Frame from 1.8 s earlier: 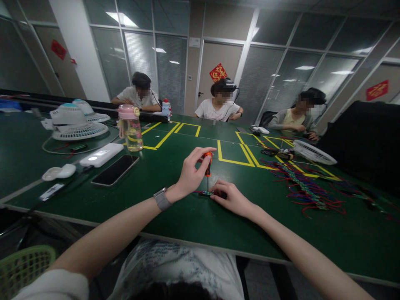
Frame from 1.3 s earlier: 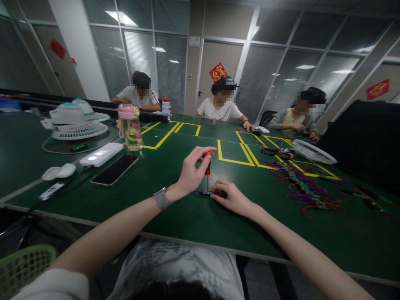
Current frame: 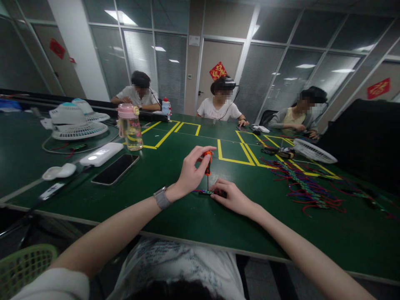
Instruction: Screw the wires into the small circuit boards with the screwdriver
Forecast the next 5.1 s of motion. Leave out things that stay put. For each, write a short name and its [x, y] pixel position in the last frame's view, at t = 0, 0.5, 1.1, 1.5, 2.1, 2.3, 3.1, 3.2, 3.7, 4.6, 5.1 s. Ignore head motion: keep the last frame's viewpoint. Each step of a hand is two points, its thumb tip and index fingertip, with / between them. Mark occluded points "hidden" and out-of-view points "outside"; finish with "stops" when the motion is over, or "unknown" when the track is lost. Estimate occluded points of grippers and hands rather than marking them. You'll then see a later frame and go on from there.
left hand: [210, 156]/[217, 151] [209, 156]/[216, 150] [210, 156]/[216, 151] [210, 156]/[216, 150] [210, 157]/[217, 151] [209, 157]/[216, 150] [210, 156]/[214, 144] [212, 157]/[215, 148] [210, 156]/[214, 145] stops

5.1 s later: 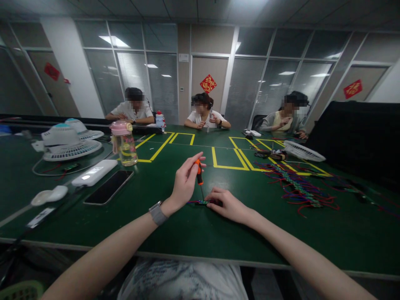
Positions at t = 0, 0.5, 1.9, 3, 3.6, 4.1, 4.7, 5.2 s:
left hand: [198, 165]/[204, 154] [196, 164]/[204, 157] [203, 168]/[206, 162] [205, 170]/[206, 159] [204, 169]/[206, 161] [201, 166]/[204, 158] [197, 164]/[203, 156] [201, 166]/[207, 161]

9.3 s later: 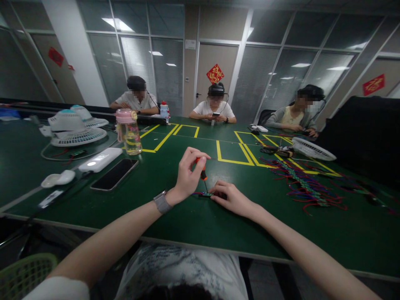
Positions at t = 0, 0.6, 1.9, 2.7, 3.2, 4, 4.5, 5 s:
orange and black screwdriver: [203, 175] [204, 175] [206, 172] [209, 174] [208, 173] [198, 186] [200, 188] [193, 187]
left hand: [203, 158]/[210, 159] [211, 161]/[212, 156] [207, 160]/[212, 148] [212, 164]/[215, 151] [209, 161]/[213, 148] [209, 199]/[208, 191] [206, 198]/[206, 194] [208, 199]/[207, 195]

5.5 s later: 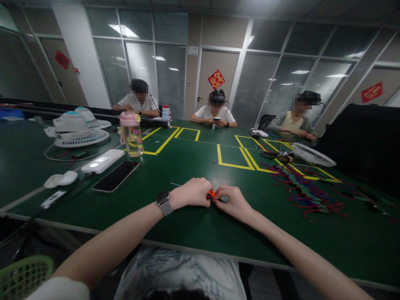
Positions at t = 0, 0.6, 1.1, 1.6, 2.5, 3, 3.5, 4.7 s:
orange and black screwdriver: [194, 190] [194, 189] [195, 189] [196, 173] [207, 173] [210, 175] [216, 178] [213, 177]
left hand: [209, 202]/[208, 198] [208, 202]/[209, 198] [208, 202]/[208, 198] [212, 176]/[211, 174] [209, 157]/[208, 157] [215, 163]/[216, 158] [222, 167]/[230, 162] [221, 164]/[224, 159]

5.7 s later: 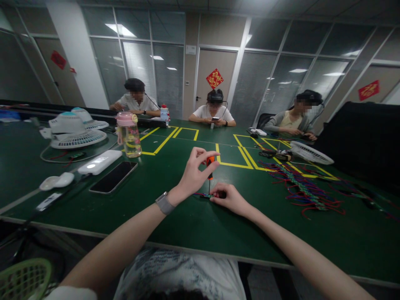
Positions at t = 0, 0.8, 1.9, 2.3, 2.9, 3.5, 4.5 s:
orange and black screwdriver: [210, 175] [208, 176] [208, 175] [209, 176] [187, 163] [187, 188] [188, 188]
left hand: [216, 162]/[220, 155] [217, 164]/[218, 155] [212, 160]/[219, 152] [215, 163]/[220, 156] [181, 142]/[181, 137] [203, 200]/[203, 195] [204, 201]/[204, 195]

